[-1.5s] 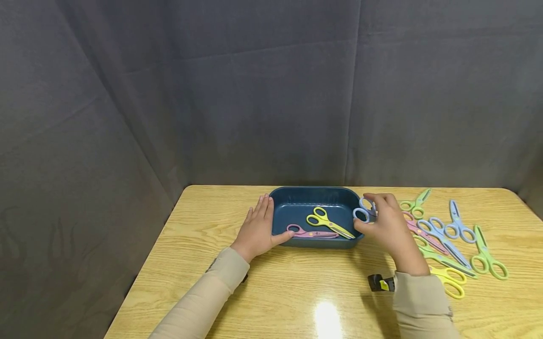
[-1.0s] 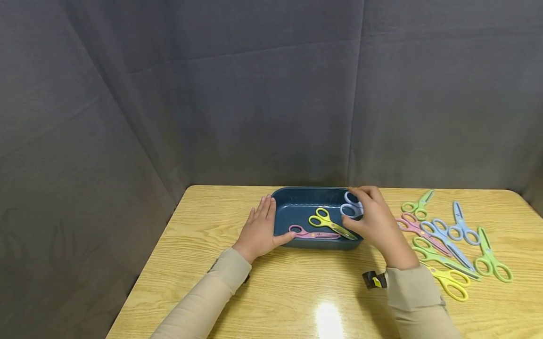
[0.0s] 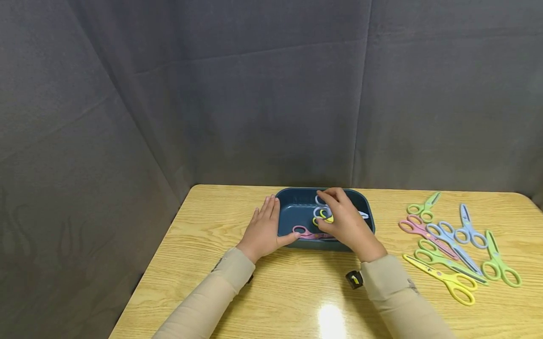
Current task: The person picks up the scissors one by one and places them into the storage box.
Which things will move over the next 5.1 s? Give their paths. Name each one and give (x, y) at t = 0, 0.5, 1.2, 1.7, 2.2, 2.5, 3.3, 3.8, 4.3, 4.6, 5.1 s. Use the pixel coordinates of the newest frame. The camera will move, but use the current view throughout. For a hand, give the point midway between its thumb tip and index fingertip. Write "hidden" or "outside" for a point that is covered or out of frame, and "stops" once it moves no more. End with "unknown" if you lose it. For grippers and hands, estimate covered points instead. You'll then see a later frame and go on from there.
light blue scissors: (333, 210) (334, 213) (329, 219) (327, 223) stops
right hand: (316, 204) (318, 206) (314, 213) (311, 219) (310, 221) (310, 221) (310, 223) (310, 220) (314, 211) (318, 206) (330, 201)

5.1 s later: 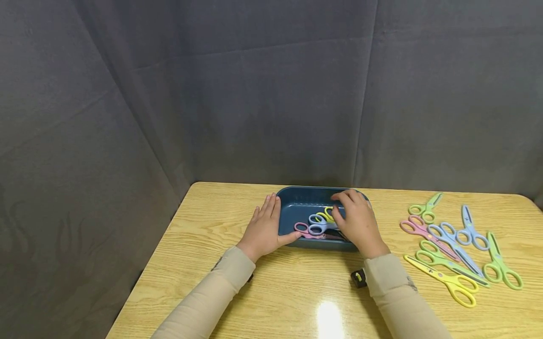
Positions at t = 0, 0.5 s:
right hand: (331, 200) (348, 198)

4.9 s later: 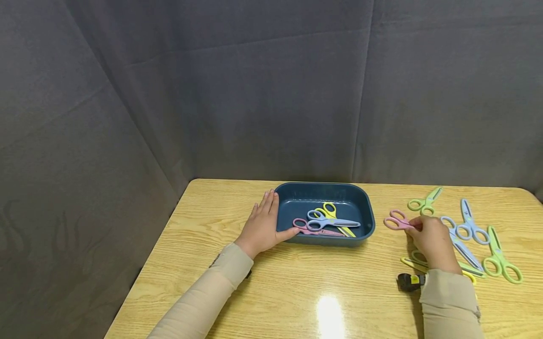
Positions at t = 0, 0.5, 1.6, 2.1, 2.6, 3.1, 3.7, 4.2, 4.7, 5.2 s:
pink scissors: (411, 227) (409, 222) (404, 209) (388, 204) (368, 201) (349, 198) (332, 203) (332, 206) (335, 208) (335, 210)
right hand: (401, 224) (400, 219) (397, 207) (381, 202) (362, 199) (345, 198) (329, 201) (329, 204) (331, 207) (333, 209)

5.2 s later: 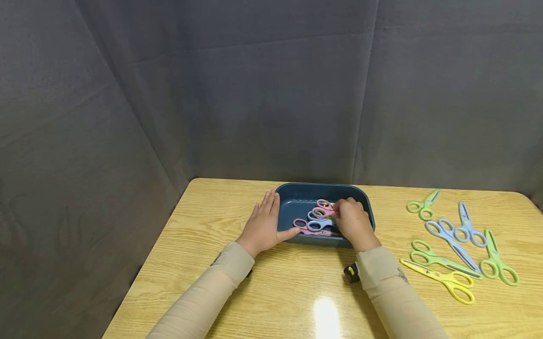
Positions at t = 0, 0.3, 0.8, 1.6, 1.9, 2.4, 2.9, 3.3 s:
right hand: (333, 210) (332, 211) (333, 211) (333, 210) (333, 209) (333, 206) (334, 198) (336, 196)

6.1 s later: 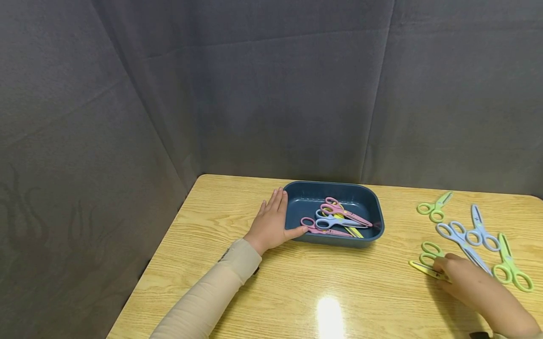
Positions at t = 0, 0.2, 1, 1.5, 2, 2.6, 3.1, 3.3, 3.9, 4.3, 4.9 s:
yellow scissors: (441, 277) (440, 276) (426, 272) (424, 265) (426, 271) (419, 253) (410, 238) (403, 231) (382, 215) (362, 212) (338, 209)
right hand: (427, 272) (426, 272) (411, 267) (412, 262) (404, 247) (402, 228) (400, 213) (395, 209) (378, 194) (363, 192) (340, 197)

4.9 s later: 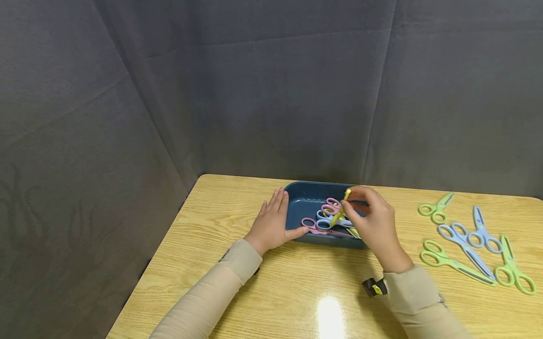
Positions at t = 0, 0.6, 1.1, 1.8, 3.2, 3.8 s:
yellow scissors: (339, 210) (327, 206) (320, 206) (319, 210) (308, 216) (306, 219)
right hand: (341, 198) (330, 200) (323, 202) (328, 204) (319, 216) (317, 219)

